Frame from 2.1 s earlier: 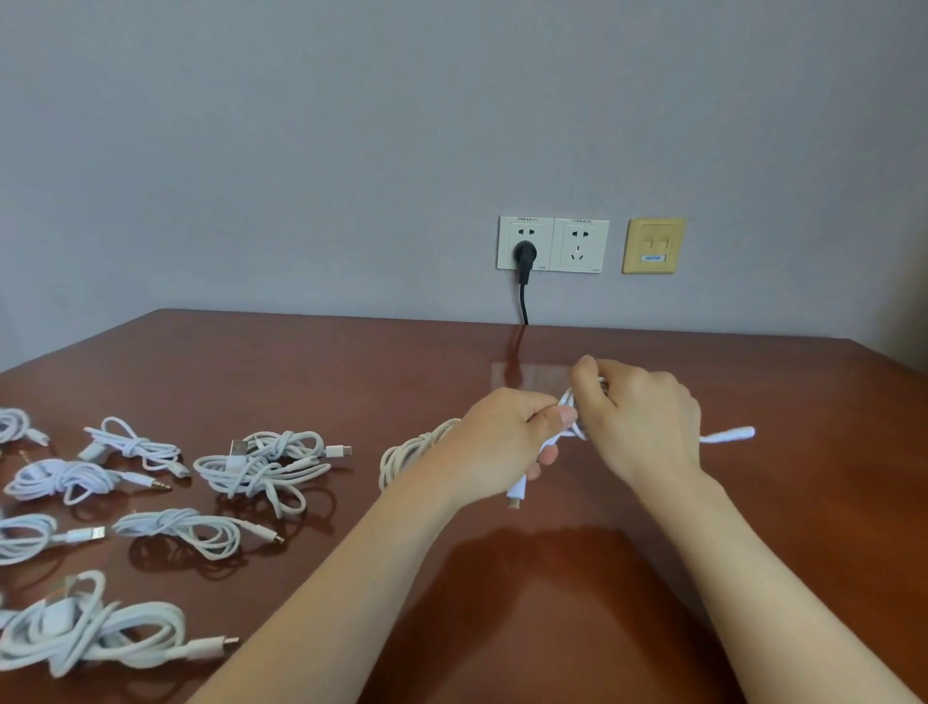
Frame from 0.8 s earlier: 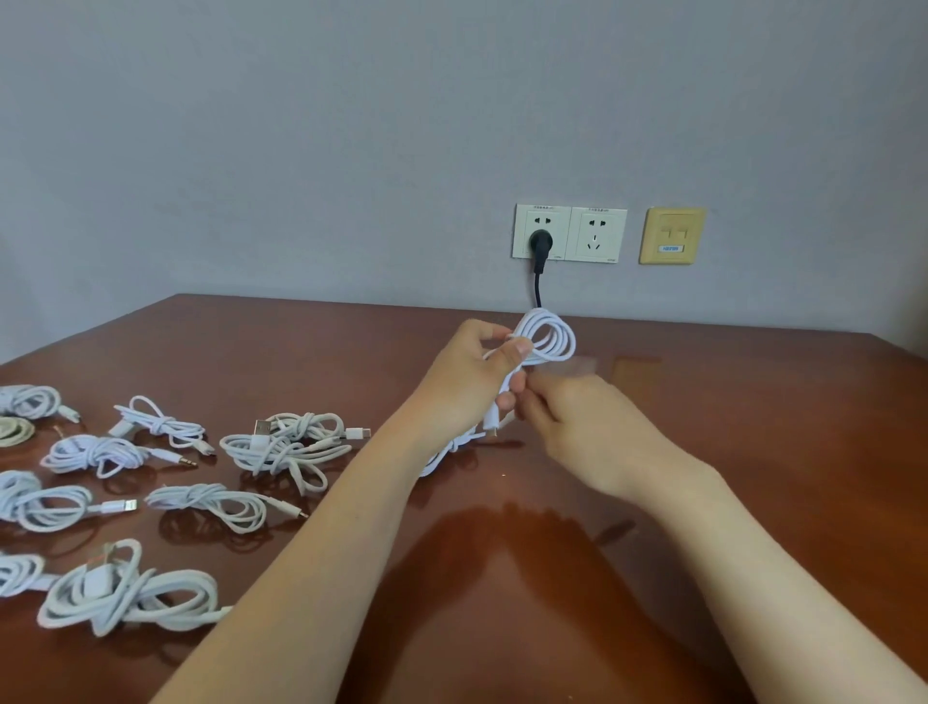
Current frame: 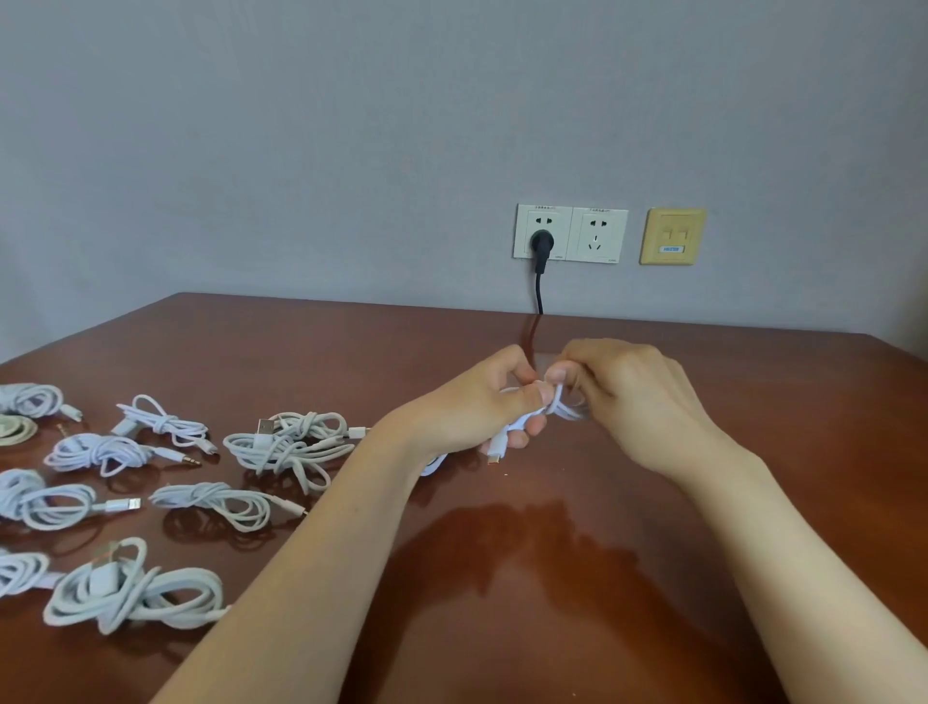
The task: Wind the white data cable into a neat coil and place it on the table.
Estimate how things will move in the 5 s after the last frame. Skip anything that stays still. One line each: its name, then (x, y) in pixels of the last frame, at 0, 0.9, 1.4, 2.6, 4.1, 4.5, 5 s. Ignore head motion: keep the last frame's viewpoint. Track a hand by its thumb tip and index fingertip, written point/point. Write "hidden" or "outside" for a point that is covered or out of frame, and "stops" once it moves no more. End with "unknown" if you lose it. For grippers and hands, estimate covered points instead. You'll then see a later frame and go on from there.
thick white data cable: (554, 401) (556, 356) (509, 343) (540, 360) (547, 366) (550, 363) (567, 378)
left hand: (555, 387)/(530, 392) (542, 349)/(539, 361) (494, 335)/(524, 336) (532, 366)/(564, 342) (542, 352)/(564, 315) (548, 347)/(571, 314) (569, 358)/(565, 324)
right hand: (546, 358)/(561, 393) (560, 371)/(565, 385) (523, 359)/(512, 357) (557, 345)/(565, 400) (548, 354)/(531, 350) (559, 340)/(537, 342) (572, 324)/(545, 328)

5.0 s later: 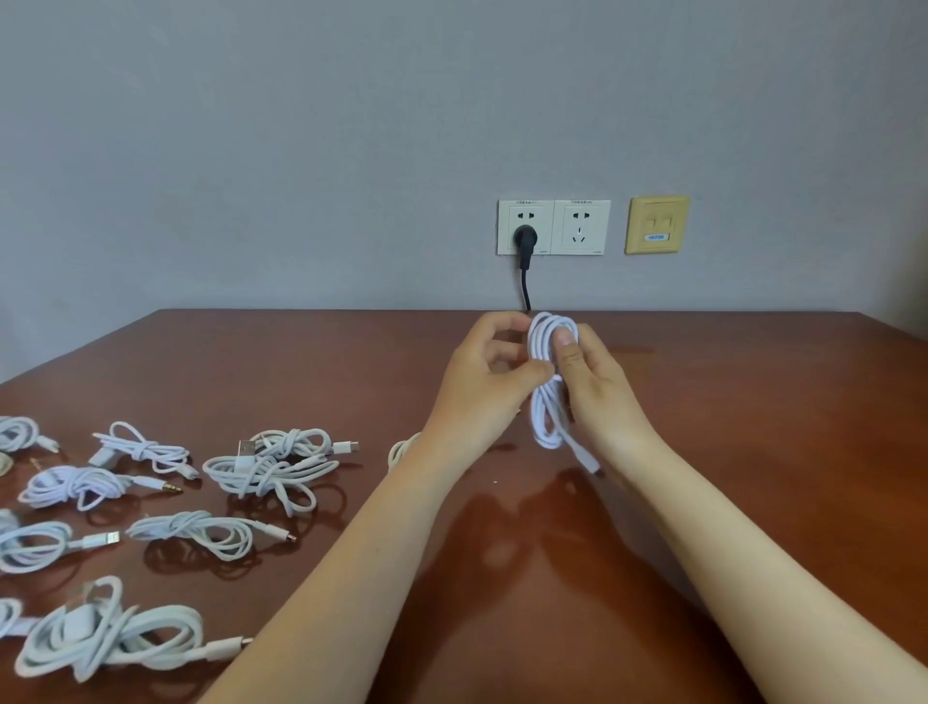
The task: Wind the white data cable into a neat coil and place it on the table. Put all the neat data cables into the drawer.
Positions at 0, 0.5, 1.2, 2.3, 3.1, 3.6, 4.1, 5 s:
thick white data cable: (551, 380) (496, 369) (469, 456) (424, 484) (418, 480) (418, 486) (387, 530) (387, 530)
off-white coiled cable: (405, 450) (405, 450) (405, 450) (434, 435) (410, 435) (411, 440) (408, 445) (403, 457)
left hand: (552, 360)/(545, 326) (474, 359)/(468, 336) (444, 387)/(450, 384) (411, 418)/(453, 404) (392, 401)/(440, 398) (408, 398)/(456, 397) (164, 465)/(244, 428) outside
right hand: (554, 325)/(527, 331) (502, 389)/(502, 353) (499, 456)/(508, 445) (439, 488)/(418, 478) (426, 478)/(426, 469) (424, 490)/(423, 473) (332, 503)/(303, 501) outside

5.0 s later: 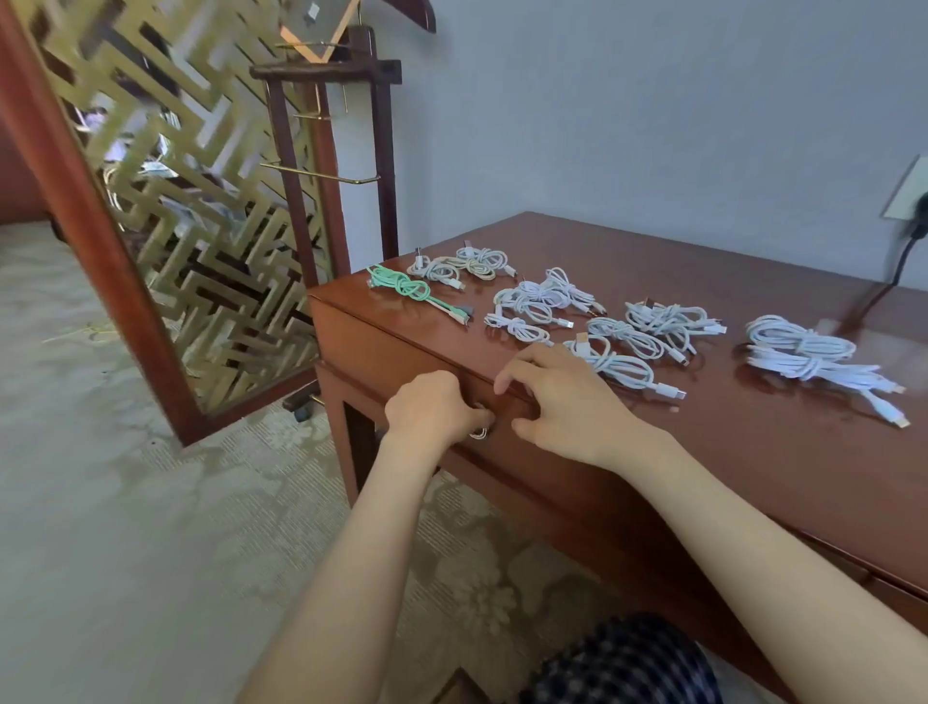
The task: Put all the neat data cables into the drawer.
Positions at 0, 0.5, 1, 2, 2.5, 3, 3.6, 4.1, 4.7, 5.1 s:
green multi-head cable: (410, 289) (410, 289) (410, 289) (415, 290) (411, 294) (362, 326) (375, 367) stops
small white coiled cable: (519, 329) (519, 329) (519, 329) (513, 326) (500, 329) (451, 371) (453, 416) (462, 423) (474, 432) (474, 432)
white Lightning cable: (525, 305) (525, 305) (525, 305) (525, 305) (525, 305) (525, 305) (525, 305) (525, 305) (512, 301) (500, 318)
wooden desk drawer: (476, 424) (473, 422) (471, 424) (263, 619) stops
left hand: (492, 414)/(454, 415) (492, 394)/(471, 414) (487, 402)/(462, 421) (395, 302)/(402, 267) (391, 300)/(408, 283) (350, 334)/(367, 325) (357, 368)/(379, 361) (348, 315)/(374, 313) (432, 292)/(440, 252) (429, 276)/(441, 258)
right hand: (514, 417)/(493, 385) (515, 417)/(489, 385) (514, 420)/(482, 390) (505, 328)/(491, 328) (514, 327)/(504, 301) (463, 376)/(447, 361) (473, 413)/(457, 404) (438, 382)/(433, 400) (513, 321)/(517, 279) (493, 322)/(510, 301)

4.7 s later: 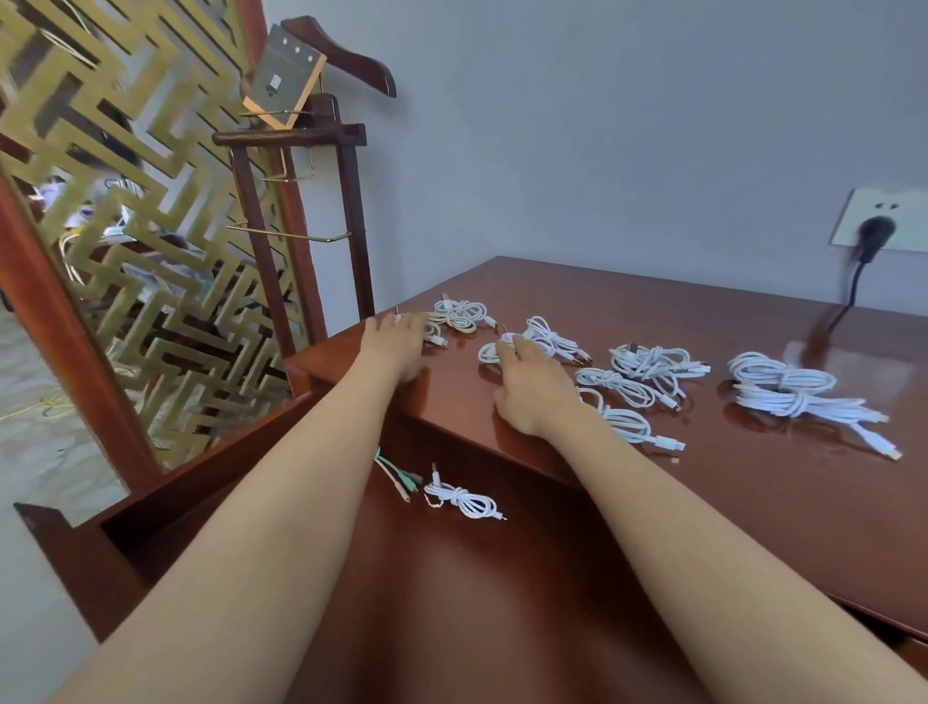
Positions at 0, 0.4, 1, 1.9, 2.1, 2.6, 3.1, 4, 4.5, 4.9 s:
white bundled USB cable: (426, 332) (424, 335) (398, 356) (336, 479) (335, 471) (345, 453) stops
white Lightning cable: (496, 356) (487, 372) (480, 386) (432, 527) (442, 532) (458, 507) stops
cream coiled cable: (452, 321) (452, 321) (452, 321) (452, 321) (452, 321) (452, 321) (460, 322) (444, 345) (355, 396) (327, 473)
white audio jack cable: (534, 343) (534, 343) (534, 343) (534, 343) (534, 343) (534, 343) (518, 341) (510, 346) (433, 389) (398, 507)
left hand: (413, 352)/(419, 310) (409, 336)/(420, 316) (381, 371)/(403, 352) (305, 485)/(345, 471) (311, 477)/(354, 462) (408, 338)/(438, 337) (440, 333)/(454, 308) (433, 342)/(442, 335) (345, 402)/(368, 390) (308, 478)/(337, 461)
right hand: (501, 380)/(500, 335) (480, 382)/(495, 357) (481, 391)/(490, 373) (421, 553)/(429, 500) (416, 553)/(429, 493) (479, 382)/(474, 380) (525, 363)/(529, 328) (531, 345)/(524, 342) (450, 405)/(453, 402) (411, 516)/(413, 497)

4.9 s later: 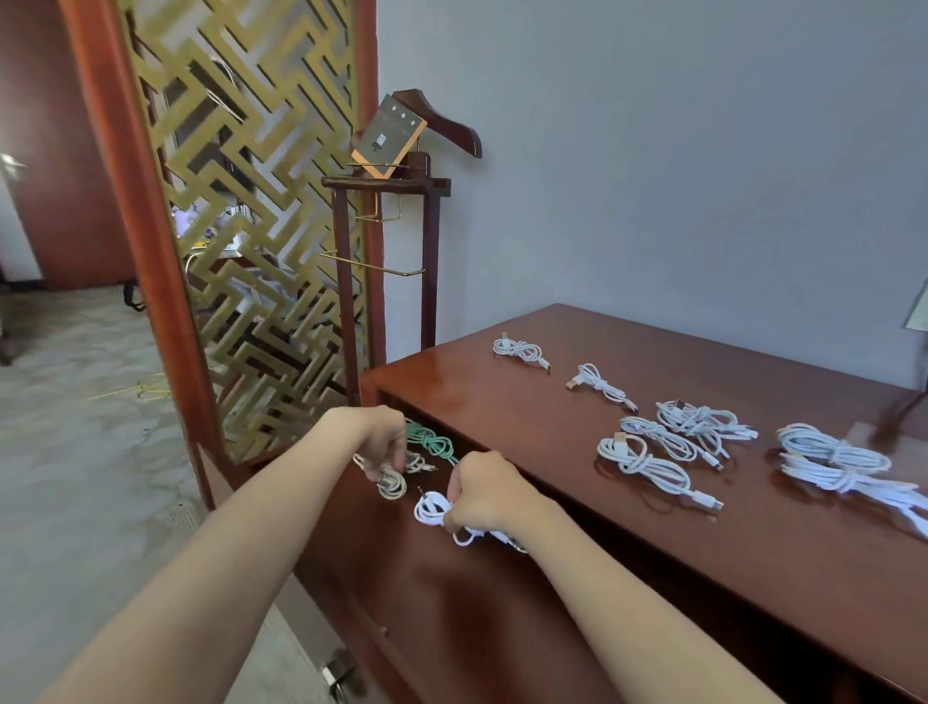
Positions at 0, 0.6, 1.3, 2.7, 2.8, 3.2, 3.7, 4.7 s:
cream coiled cable: (384, 478) (361, 507) stops
white audio jack cable: (447, 514) (465, 567) stops
white coiled USB cable: (519, 350) (519, 350) (534, 357) (455, 382) (442, 385) (374, 478) (342, 534) (319, 549)
thin white USB cable: (600, 385) (600, 385) (590, 379) (522, 375) (503, 381) (434, 544) (419, 609) (418, 653)
left hand: (370, 478)/(394, 469) (386, 445)/(416, 456) (521, 366)/(534, 344) (431, 388)/(454, 384) (417, 395)/(441, 391) (351, 482)/(377, 476) (328, 517)/(358, 521) (645, 479)/(657, 447)
right hand: (457, 525)/(459, 510) (458, 494)/(465, 481) (597, 394)/(599, 388) (535, 374)/(531, 348) (512, 389)/(509, 378) (422, 547)/(432, 534) (421, 599)/(424, 578) (681, 439)/(684, 453)

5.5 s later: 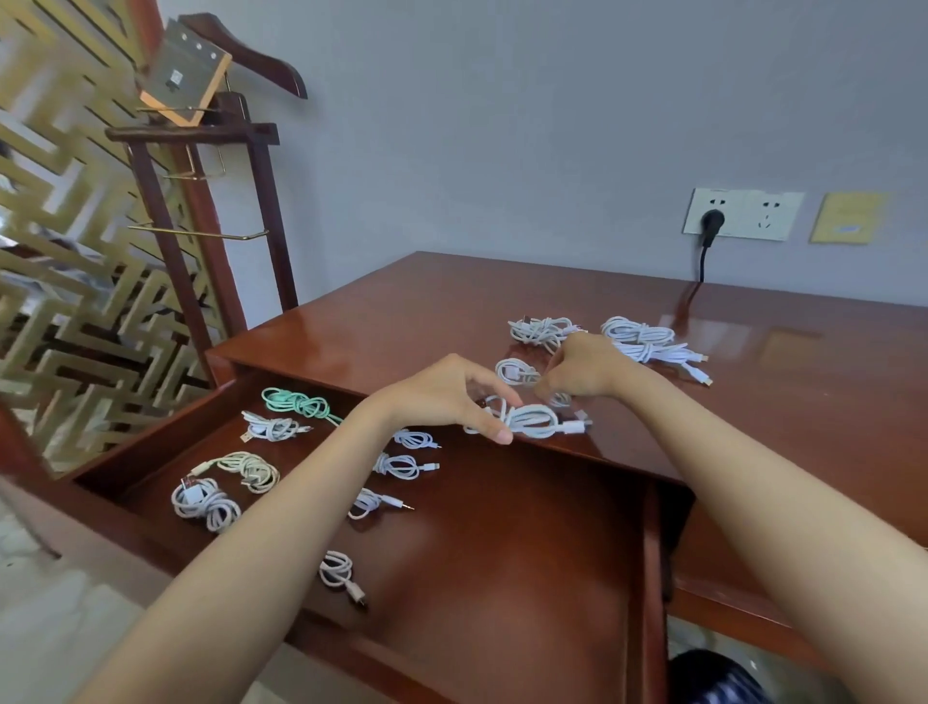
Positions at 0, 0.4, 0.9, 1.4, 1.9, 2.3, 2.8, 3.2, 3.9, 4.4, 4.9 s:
thick white data cable: (655, 354) (655, 354) (655, 354) (655, 354) (655, 354) (641, 355) (644, 370) (592, 420) (536, 558) stops
chunky white knotted cable: (519, 420) (465, 489) stops
slim white bundled cable: (529, 377) (520, 440) (540, 501) (562, 516) stops
white looped USB cable: (539, 335) (539, 335) (539, 335) (539, 335) (551, 339) (546, 339) (540, 352) (500, 388) (442, 529) (430, 522) (430, 522)
left hand: (510, 437)/(522, 410) (464, 502)/(477, 482) (458, 500)/(466, 472) (494, 442)/(510, 445) (539, 366)/(556, 324) (535, 356)/(547, 315) (531, 350)/(530, 329) (505, 402)/(502, 384) (421, 547)/(441, 518) (499, 418)/(515, 409) (532, 353)/(545, 322)
right hand: (533, 387)/(548, 390) (530, 462)/(540, 447) (577, 506)/(564, 490) (572, 470)/(567, 452) (626, 377)/(625, 346) (652, 367)/(653, 337) (630, 371)/(644, 361) (589, 427)/(585, 405) (536, 576)/(531, 552) (578, 421)/(571, 421) (632, 368)/(625, 357)

